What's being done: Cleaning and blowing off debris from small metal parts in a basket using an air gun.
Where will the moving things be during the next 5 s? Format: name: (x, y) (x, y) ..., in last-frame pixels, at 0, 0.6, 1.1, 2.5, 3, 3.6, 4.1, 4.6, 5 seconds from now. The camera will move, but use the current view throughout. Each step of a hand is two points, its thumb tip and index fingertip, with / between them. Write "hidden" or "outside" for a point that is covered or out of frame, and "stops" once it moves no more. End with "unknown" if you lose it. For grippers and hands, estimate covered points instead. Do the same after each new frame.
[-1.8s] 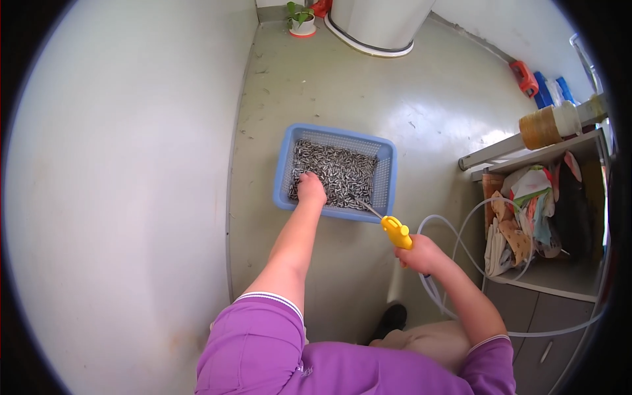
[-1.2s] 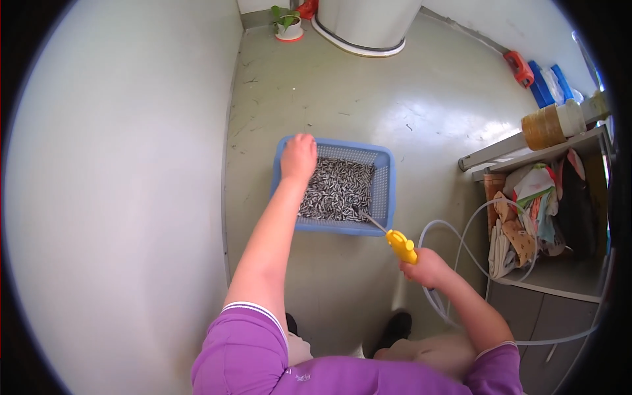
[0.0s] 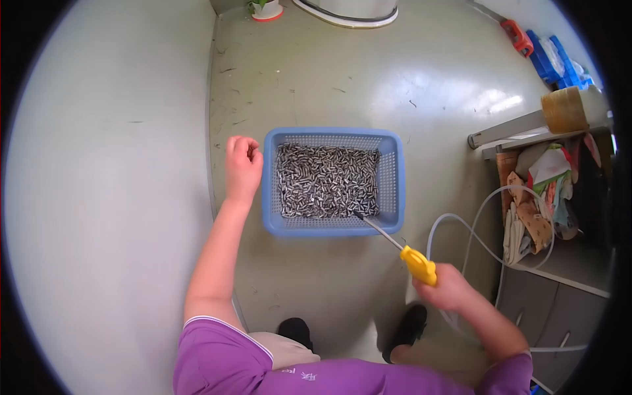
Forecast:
yellow air gun with hose: (419, 266) (408, 261) (405, 253) (416, 244) (416, 243) (423, 239) (427, 238) (429, 235) (432, 236)
pile of small metal parts: (328, 182) (330, 179) (327, 179) (326, 183) (327, 183) (323, 182) (321, 183) (317, 183) (313, 183)
left hand: (258, 152)/(256, 144) (325, 210)/(316, 175) (337, 212)/(337, 184) (342, 185)/(338, 152) (344, 183)/(341, 155) (355, 189)/(351, 157) (365, 193)/(367, 161) (358, 188)/(356, 168) (350, 190)/(351, 178)
right hand: (414, 285)/(418, 278) (410, 281)/(413, 273) (409, 276)/(410, 269) (417, 266)/(418, 265) (417, 265)/(419, 265) (422, 261)/(424, 262) (426, 259)/(428, 261) stops

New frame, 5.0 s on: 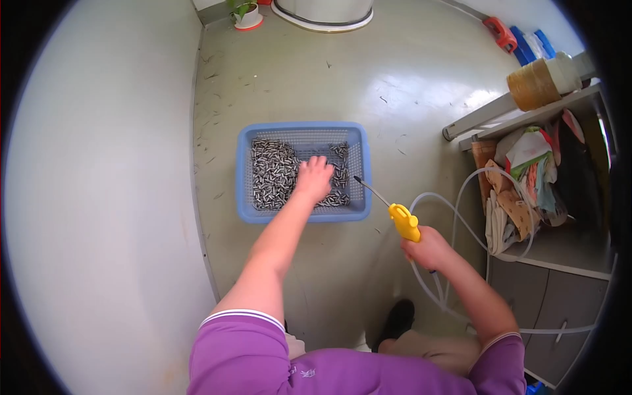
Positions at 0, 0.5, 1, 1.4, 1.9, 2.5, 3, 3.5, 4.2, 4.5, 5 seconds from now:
left hand: (323, 183)/(325, 171) (324, 191)/(324, 170) (337, 184)/(340, 160) (339, 186)/(340, 161) (329, 199)/(332, 177) (340, 201)/(343, 184) (332, 182)/(331, 158) (320, 176)/(322, 159) (314, 165)/(317, 153) (284, 154)/(282, 138) (322, 186)/(328, 177)

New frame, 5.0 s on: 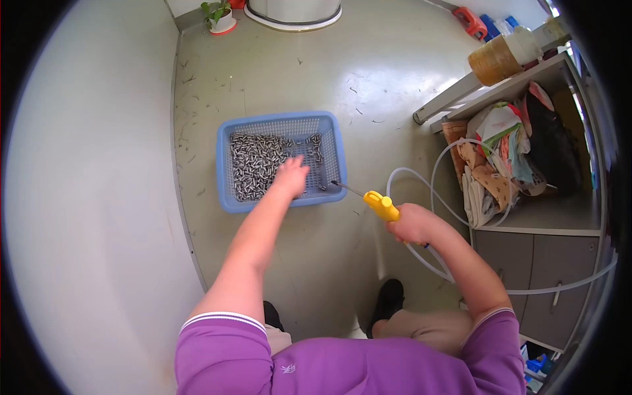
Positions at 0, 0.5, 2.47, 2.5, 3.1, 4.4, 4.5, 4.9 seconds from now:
yellow air gun with hose: (381, 205) (363, 196) (330, 193) (330, 193) (338, 203) (342, 211) (341, 213) (338, 217)
pile of small metal parts: (262, 166) (261, 163) (280, 166) (282, 167) (283, 167) (277, 172) (277, 172) (283, 166)
left hand: (300, 176)/(306, 167) (285, 188)/(278, 167) (276, 159)/(258, 146) (277, 159)/(261, 147) (286, 159)/(266, 146) (203, 216)/(201, 213) (201, 203)/(200, 200) (264, 184)/(261, 174)
right hand: (392, 226)/(396, 230) (375, 218)/(382, 223) (332, 215)/(341, 219) (331, 216)/(340, 220) (335, 225)/(341, 228) (340, 231)/(346, 234) (341, 233)/(347, 235) (338, 234)/(340, 227)

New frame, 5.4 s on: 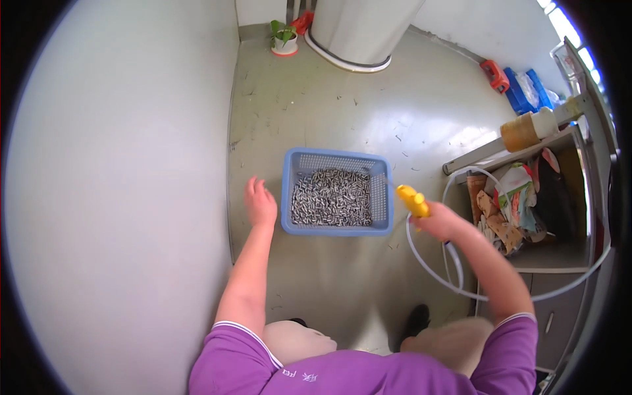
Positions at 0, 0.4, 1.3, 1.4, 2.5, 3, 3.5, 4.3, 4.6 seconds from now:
yellow air gun with hose: (413, 201) (438, 174) (342, 185) (331, 194) (361, 221) (360, 222) (362, 226) stops
left hand: (272, 189)/(268, 179) (239, 178)/(238, 167) (327, 177)/(327, 177) (319, 181)/(321, 180) (347, 222)/(340, 219) (346, 220)/(340, 216) (348, 224)/(341, 221) (353, 228)/(344, 226) (353, 225)/(345, 222)
right hand: (415, 220)/(418, 209) (436, 190)/(435, 185) (353, 198)/(345, 182) (346, 205)/(336, 193) (349, 109)/(348, 107) (343, 167)/(335, 166) (297, 144)/(294, 145) (374, 83)/(368, 76) (373, 81)/(367, 76)

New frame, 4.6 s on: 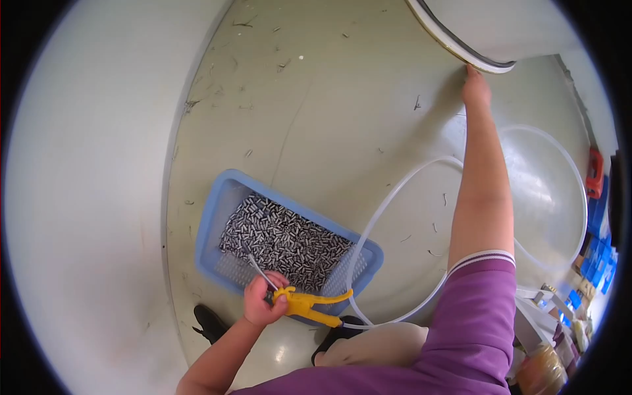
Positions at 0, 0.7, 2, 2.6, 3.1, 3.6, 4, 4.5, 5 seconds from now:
yellow air gun with hose: (300, 303) (302, 302) (309, 309) (308, 312) (308, 310) (309, 309) (304, 298) (349, 303) (336, 308)
pile of small metal parts: (284, 242) (284, 242) (284, 242) (284, 242) (284, 242) (284, 242) (284, 242) (288, 242) (302, 226)
left hand: (288, 294)/(280, 285) (290, 292)/(282, 283) (303, 302)/(293, 290) (301, 306)/(291, 294) (301, 306)/(292, 296) (302, 302)/(292, 292) (293, 281)/(286, 274) (293, 253)/(263, 235) (285, 247)/(286, 216)
right hand: (471, 79)/(468, 67) (330, 168)/(326, 161) (278, 62)/(276, 56) (357, 33)/(353, 24) (299, 22)/(299, 18) (280, 57)/(281, 58) (304, 294)/(301, 264) (352, 317)/(352, 299) (331, 323)/(339, 309)

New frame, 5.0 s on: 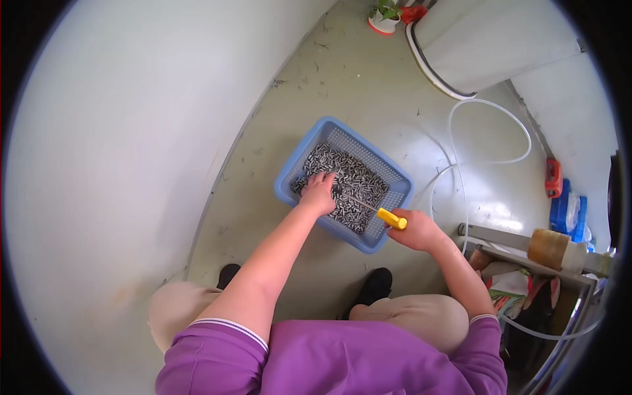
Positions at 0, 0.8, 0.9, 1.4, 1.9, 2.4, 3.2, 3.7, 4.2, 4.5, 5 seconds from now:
yellow air gun with hose: (391, 218) (388, 214) (392, 214) (392, 214) (393, 210) (396, 208) (394, 210) (393, 255) (383, 243) (387, 243) (391, 252)
left hand: (330, 201)/(332, 177) (330, 208)/(336, 188) (338, 217)/(342, 196) (327, 203)/(318, 170) (337, 201)/(326, 172) (341, 195)/(341, 178) (336, 202)/(340, 182) (338, 192)/(331, 168) (335, 195)/(328, 192) (346, 214)/(334, 203) (330, 205)/(326, 179)
right hand: (390, 231)/(391, 223) (387, 227)/(389, 220) (388, 226)/(390, 220) (391, 225)/(393, 220) (392, 222)/(395, 217) (393, 220)/(395, 214) (392, 221)/(395, 216) (389, 264)/(393, 258) (379, 255)/(383, 249) (382, 260)/(384, 251) (385, 265)/(387, 259)

